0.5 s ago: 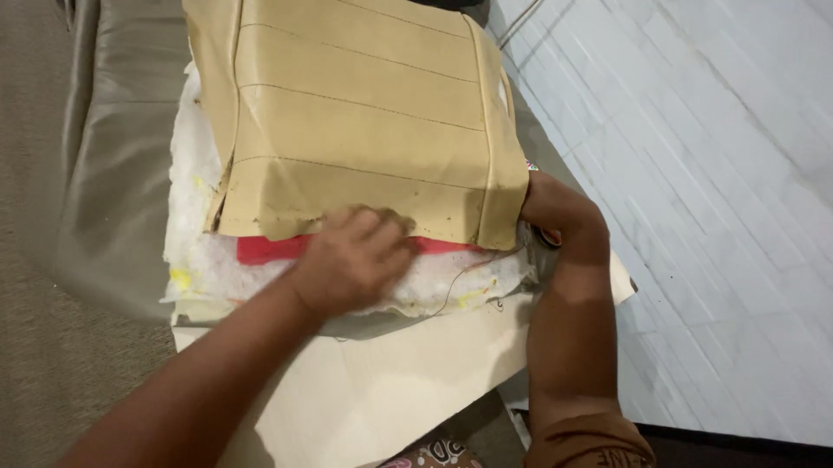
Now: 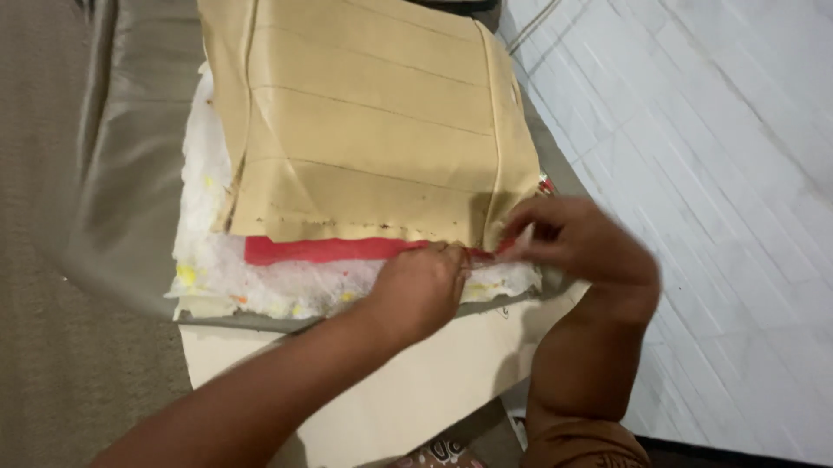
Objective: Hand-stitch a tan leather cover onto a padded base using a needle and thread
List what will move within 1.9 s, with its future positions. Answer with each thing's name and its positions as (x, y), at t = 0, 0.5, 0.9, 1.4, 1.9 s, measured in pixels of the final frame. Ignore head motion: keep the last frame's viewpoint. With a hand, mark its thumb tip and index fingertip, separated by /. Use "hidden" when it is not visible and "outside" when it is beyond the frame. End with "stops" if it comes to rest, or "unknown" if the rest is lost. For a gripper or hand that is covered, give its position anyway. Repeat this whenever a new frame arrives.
left hand: (463, 272)/(454, 270) (420, 337)/(422, 281) (389, 298)/(394, 302) (411, 286)/(428, 258) (412, 241)/(407, 238)
right hand: (497, 257)/(495, 235) (590, 203)/(594, 178) (442, 258)/(446, 222) (470, 236)/(468, 243) (593, 168)/(607, 120)

